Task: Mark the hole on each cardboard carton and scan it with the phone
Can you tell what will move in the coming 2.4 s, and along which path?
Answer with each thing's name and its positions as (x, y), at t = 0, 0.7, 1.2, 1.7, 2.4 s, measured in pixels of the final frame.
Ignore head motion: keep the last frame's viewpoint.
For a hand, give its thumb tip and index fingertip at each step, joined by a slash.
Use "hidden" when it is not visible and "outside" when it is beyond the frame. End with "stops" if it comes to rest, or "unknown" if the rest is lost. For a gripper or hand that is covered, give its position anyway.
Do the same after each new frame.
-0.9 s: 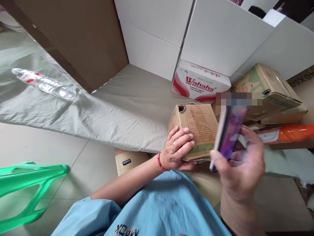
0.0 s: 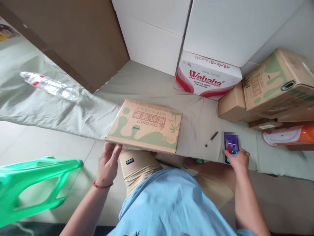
green-printed coconut carton: (146, 126) (150, 128) (169, 123) (167, 121) (128, 99)
left hand: (120, 145)/(121, 140) (123, 132)/(119, 130) (153, 126)/(155, 126) (146, 137)/(152, 130) (126, 135)/(136, 142)
right hand: (224, 150)/(237, 148) (183, 128)/(182, 119) (191, 157)/(184, 157) (183, 153)/(178, 136) (150, 143)/(150, 125)

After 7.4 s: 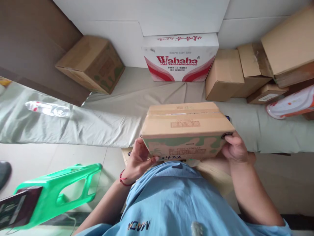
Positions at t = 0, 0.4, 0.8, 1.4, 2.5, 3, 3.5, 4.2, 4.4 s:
green-printed coconut carton marked 2422: (186, 130) (171, 132) (169, 130) (159, 126) (99, 155) (120, 144) (161, 116) (162, 114) (170, 119)
left hand: (158, 157)/(150, 140) (147, 154)/(136, 138) unknown
right hand: (222, 133)/(215, 113) (205, 151)/(207, 122) (201, 149)/(205, 120) (188, 144)/(192, 122) (132, 213)/(115, 211) (151, 188)/(130, 185) (189, 133)/(197, 110) (204, 113)/(206, 106) (217, 109)/(212, 110)

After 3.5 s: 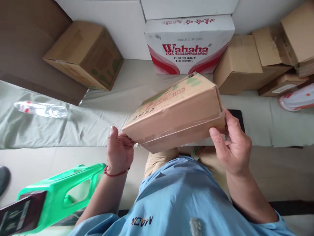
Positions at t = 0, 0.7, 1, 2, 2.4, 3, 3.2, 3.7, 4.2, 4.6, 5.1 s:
green-printed coconut carton marked 2422: (177, 113) (183, 110) (191, 115) (182, 139) (173, 122) (156, 123) (155, 126) stops
black and clear pen: (210, 119) (210, 119) (210, 119) (210, 119) (210, 119) (210, 119) (210, 119) (210, 115) (193, 92) (174, 93) (171, 86)
left hand: (110, 126)/(133, 132) (117, 146)/(145, 128) (172, 172)/(175, 146) (174, 187)/(179, 177) (138, 189)/(118, 128) unknown
right hand: (209, 131)/(221, 105) (222, 108)/(222, 100) (235, 103)/(227, 104) unknown

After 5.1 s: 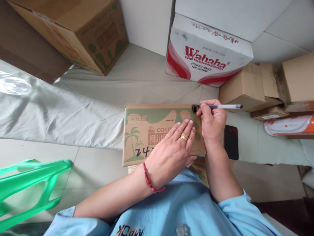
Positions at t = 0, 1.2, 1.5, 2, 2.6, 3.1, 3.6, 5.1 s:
black smartphone: (232, 142) (232, 142) (232, 142) (232, 142) (232, 142) (232, 142) (232, 142) (209, 133)
black and clear pen: (220, 106) (216, 112) (221, 113) (222, 115) (214, 116) (220, 114) (223, 133) hidden
right hand: (202, 104)/(201, 105) (204, 108)/(202, 110) (209, 106)/(206, 108) (210, 108)/(207, 110) (203, 106)/(201, 110) (207, 103)/(205, 105) (214, 131)/(219, 139) (198, 144)/(217, 134)

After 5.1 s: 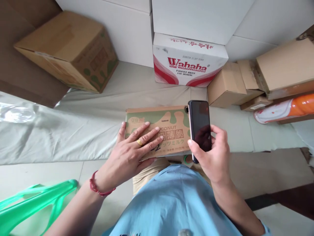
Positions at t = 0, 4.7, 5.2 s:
black smartphone: (200, 130) (231, 137) (231, 137)
green-printed coconut carton marked 2422: (158, 132) (38, 99) (38, 99)
small plain brown carton: (226, 85) (178, 138) (191, 138)
right hand: (189, 141)/(206, 129) (210, 129)/(194, 131) unknown

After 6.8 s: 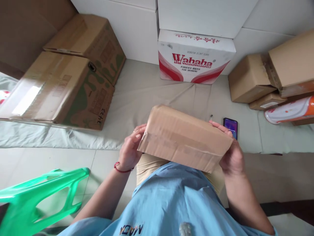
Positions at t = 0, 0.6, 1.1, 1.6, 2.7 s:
small plain brown carton: (185, 138) (168, 139) (185, 138) (175, 135) (193, 133)
left hand: (138, 132)/(149, 134) (131, 129)/(145, 129) (140, 159)/(154, 126) (145, 160)/(142, 126) (189, 167)/(192, 154)
right hand: (229, 130)/(214, 125) (199, 155)/(203, 131) (220, 146)/(212, 132) (209, 150)/(204, 137) (213, 132)/(211, 126)

